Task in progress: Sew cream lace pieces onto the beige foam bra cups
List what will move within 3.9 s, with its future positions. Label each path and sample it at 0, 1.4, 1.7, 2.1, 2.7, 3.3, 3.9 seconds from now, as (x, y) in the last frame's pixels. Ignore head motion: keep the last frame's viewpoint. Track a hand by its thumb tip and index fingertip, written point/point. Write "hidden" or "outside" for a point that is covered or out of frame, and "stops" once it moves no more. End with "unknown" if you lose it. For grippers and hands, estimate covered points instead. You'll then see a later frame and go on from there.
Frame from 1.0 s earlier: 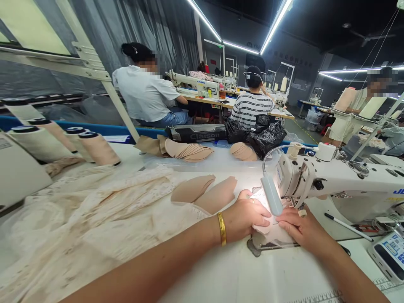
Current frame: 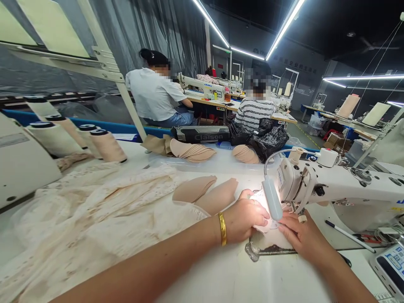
beige foam cup with cream lace: (266, 212) (265, 211) (265, 211) (262, 212) (261, 204) (259, 202) (260, 199)
left hand: (253, 227)/(259, 232) (256, 226)/(265, 230) (255, 231)/(265, 228) (263, 243)/(259, 247) (265, 229)/(262, 232) (261, 276)/(263, 253) outside/(233, 294)
right hand: (282, 228)/(275, 223) (287, 221)/(284, 226) (286, 226)/(282, 223) (282, 242)/(276, 251) (282, 229)/(274, 231) (284, 225)/(277, 226) (257, 265)/(251, 254)

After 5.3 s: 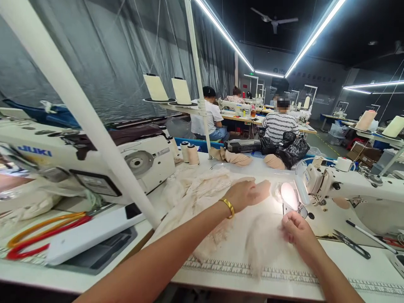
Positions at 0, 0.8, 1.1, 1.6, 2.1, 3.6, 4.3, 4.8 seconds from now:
cream lace piece: (265, 240) (266, 244) (267, 247) (277, 240) (282, 232) (275, 205) (276, 197) (274, 194)
beige foam bra cup: (247, 190) (257, 222) (264, 224) (278, 231) (282, 228) (291, 222) (293, 213) (292, 209)
left hand: (265, 194)/(258, 196) (267, 210)/(261, 218) (280, 217)/(276, 214) (285, 227)/(274, 218) (277, 235)/(276, 236) (289, 224)/(291, 227) (293, 214)/(292, 218) (293, 213)/(292, 217)
right hand: (283, 216)/(285, 226) (294, 209)/(283, 220) (279, 221)/(281, 226) (297, 218)/(297, 223) (294, 226)/(288, 233) (305, 227)/(295, 227) (306, 220)/(295, 216) (307, 219)/(298, 220)

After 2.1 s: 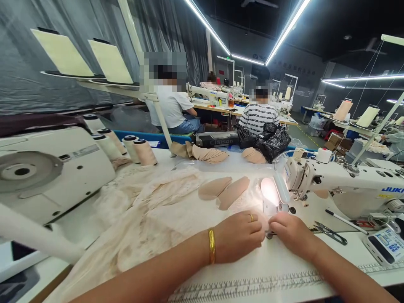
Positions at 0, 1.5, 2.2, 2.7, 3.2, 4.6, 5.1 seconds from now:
cream lace piece: (263, 234) (255, 205) (256, 196) (253, 193) (256, 194) (246, 249) (248, 247)
beige foam bra cup: (263, 230) (273, 221) (274, 211) (273, 207) (267, 203) (267, 250) (270, 249)
left hand: (257, 239)/(256, 240) (270, 224)/(272, 227) (274, 212)/(273, 217) (275, 211)/(274, 215) (258, 211)/(270, 208) (255, 231)/(261, 232) (265, 224)/(268, 229)
right hand: (276, 226)/(269, 234) (287, 224)/(276, 226) (288, 217)/(277, 213) (289, 216)/(280, 218) (281, 218)/(275, 216) (277, 264)/(285, 235) unknown

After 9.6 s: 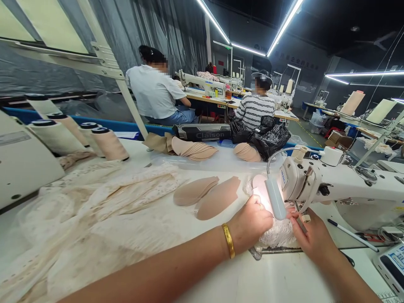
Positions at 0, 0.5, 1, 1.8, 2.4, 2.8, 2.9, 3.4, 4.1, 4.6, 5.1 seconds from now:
cream lace piece: (276, 233) (268, 238) (273, 237) (273, 232) (273, 232) (275, 233) (274, 233) (268, 217) (261, 203) (253, 199) (244, 202)
beige foam bra cup: (270, 210) (267, 227) (271, 226) (271, 221) (272, 220) (273, 221) (272, 221) (265, 208) (264, 194) stops
left hand: (263, 222)/(263, 231) (266, 251)/(271, 234) (255, 240)/(263, 237) (257, 226)/(261, 232) (259, 227)/(263, 233) (261, 226)/(265, 233) (261, 227)/(265, 233) (263, 243)/(263, 248) (262, 210)/(266, 214) (242, 215)/(245, 217) (269, 227)/(265, 230)
right hand: (295, 219)/(288, 219) (271, 251)/(270, 227) (293, 227)/(279, 227) (292, 227)/(276, 213) (294, 220)/(286, 219) (293, 219)/(286, 218) (293, 219)/(286, 218) (290, 238)/(284, 248) (285, 229)/(276, 230) stops

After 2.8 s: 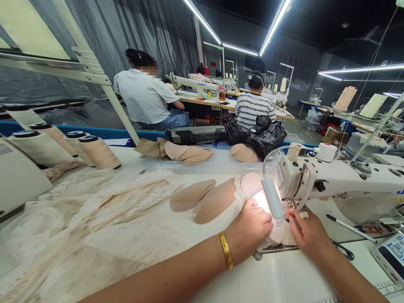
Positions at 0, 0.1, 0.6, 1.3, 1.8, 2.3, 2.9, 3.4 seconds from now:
cream lace piece: (275, 231) (274, 232) (267, 217) (260, 203) (251, 200) (243, 203) (246, 196) outside
beige foam bra cup: (272, 220) (272, 220) (264, 207) (262, 194) (260, 197) (259, 195) (261, 191) (199, 281)
left hand: (261, 226)/(265, 233) (261, 226)/(265, 233) (263, 242)/(263, 248) (261, 210)/(265, 214) (242, 216)/(245, 218) (268, 226)/(265, 230) (264, 220)/(267, 224) (213, 251)/(222, 248)
right hand: (292, 217)/(285, 216) (292, 217)/(285, 217) (290, 236)/(285, 246) (285, 227)/(276, 229) (285, 228)/(275, 226) (285, 228)/(275, 227) (285, 226)/(277, 228) (253, 261)/(250, 223)

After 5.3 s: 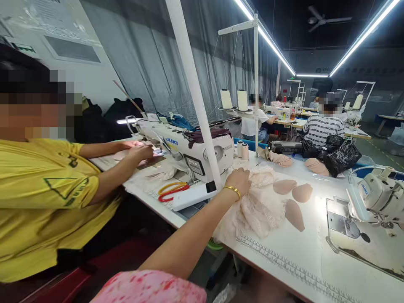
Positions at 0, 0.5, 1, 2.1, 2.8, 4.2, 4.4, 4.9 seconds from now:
beige foam bra cup: (294, 215) (294, 215) (294, 215) (294, 215) (294, 215) (305, 202) (303, 187) (300, 191)
cream lace piece: (258, 178) (252, 179) (282, 186) (316, 229) (343, 279) (324, 255) stops
left hand: (251, 180)/(250, 175) (253, 166)/(248, 162) (316, 209)/(310, 199) (301, 210)/(301, 198) (345, 249)/(335, 249) (310, 203)/(308, 200) (306, 186)/(304, 185) (293, 180)/(288, 175)

